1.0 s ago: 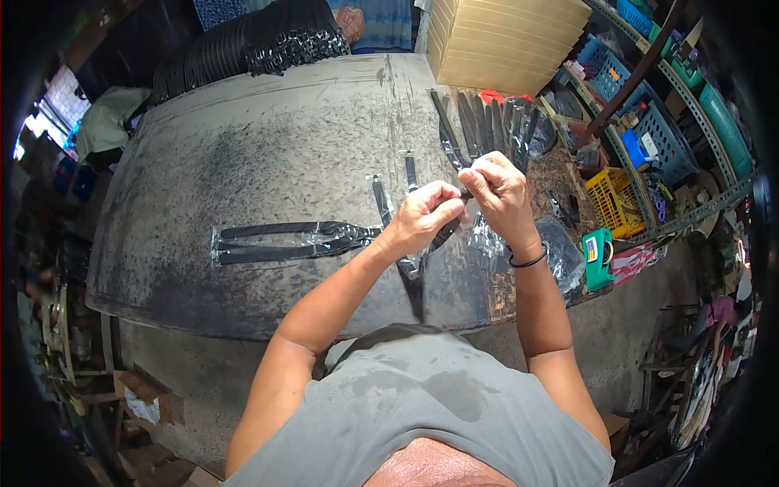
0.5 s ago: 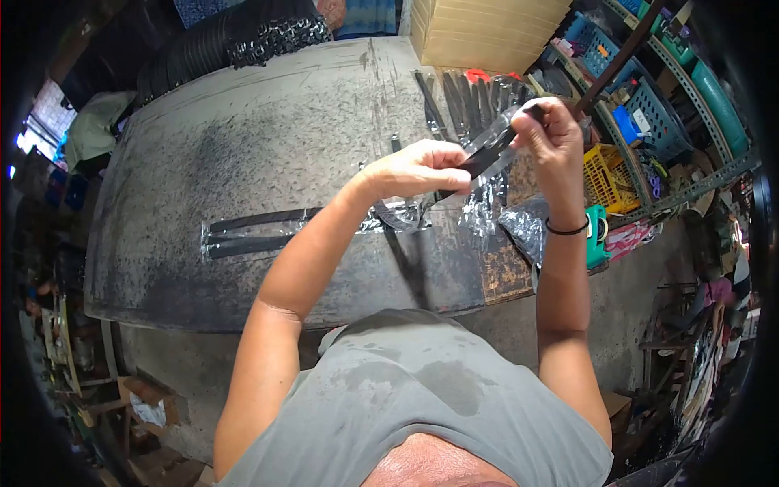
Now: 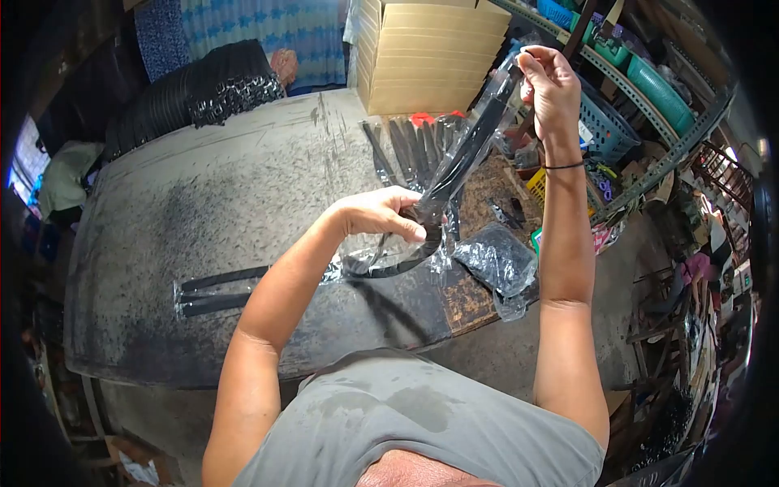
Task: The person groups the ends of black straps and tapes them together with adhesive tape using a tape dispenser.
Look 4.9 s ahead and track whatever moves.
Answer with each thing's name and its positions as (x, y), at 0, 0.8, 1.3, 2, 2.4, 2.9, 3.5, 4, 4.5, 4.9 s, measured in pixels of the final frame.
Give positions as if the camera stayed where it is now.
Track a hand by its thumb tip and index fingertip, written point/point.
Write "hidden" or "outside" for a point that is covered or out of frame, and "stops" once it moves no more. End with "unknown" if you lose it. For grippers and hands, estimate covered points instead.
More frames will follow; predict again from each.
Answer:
black strap in clear plastic sleeve: (436, 201) (480, 202) (451, 224) (281, 276) stops
black strap in clear plastic sleeve: (387, 170) (387, 170) (387, 170) (387, 170) (387, 170) (387, 170) (387, 170) (387, 170) (387, 170) (407, 189)
left hand: (423, 239)/(441, 220) (448, 260)/(506, 246) (403, 332)/(427, 319) (213, 298)/(209, 286) (214, 295)/(209, 282) (267, 298)/(260, 278) (306, 300)/(292, 272) (416, 307)/(419, 293) (425, 236)/(437, 229) (424, 224)/(428, 218)
right hand: (522, 56)/(522, 51) outside (555, 32)/(554, 26) (413, 227)/(413, 225) (387, 241)/(388, 242) (344, 366)/(350, 378) (378, 368)/(383, 377) (499, 300)/(507, 291) stops

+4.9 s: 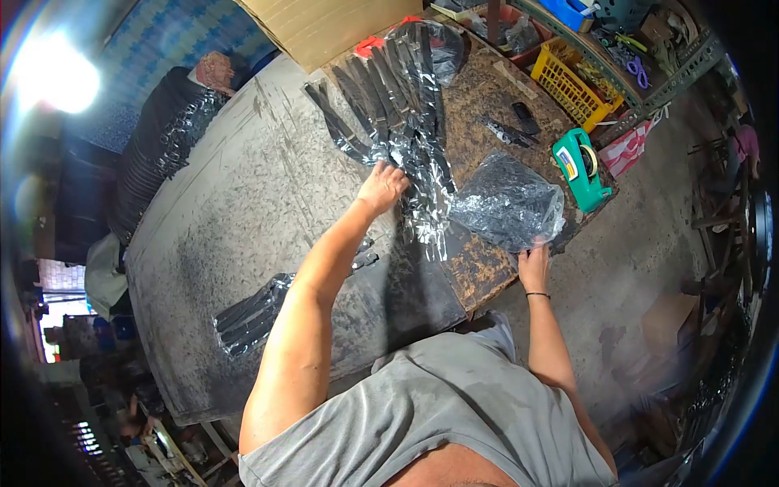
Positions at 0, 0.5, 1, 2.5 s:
black strap in clear plastic sleeve: (369, 152) (246, 170) (284, 266) (291, 250)
small black strap piece: hidden hidden (521, 259) (263, 272)
left hand: (399, 192)/(402, 181) (222, 170)/(213, 172) (256, 260)/(251, 257) (229, 263)/(231, 247)
right hand: (523, 250)/(536, 237) (520, 251)/(532, 239) (509, 267)/(526, 254) (263, 286)/(266, 279)

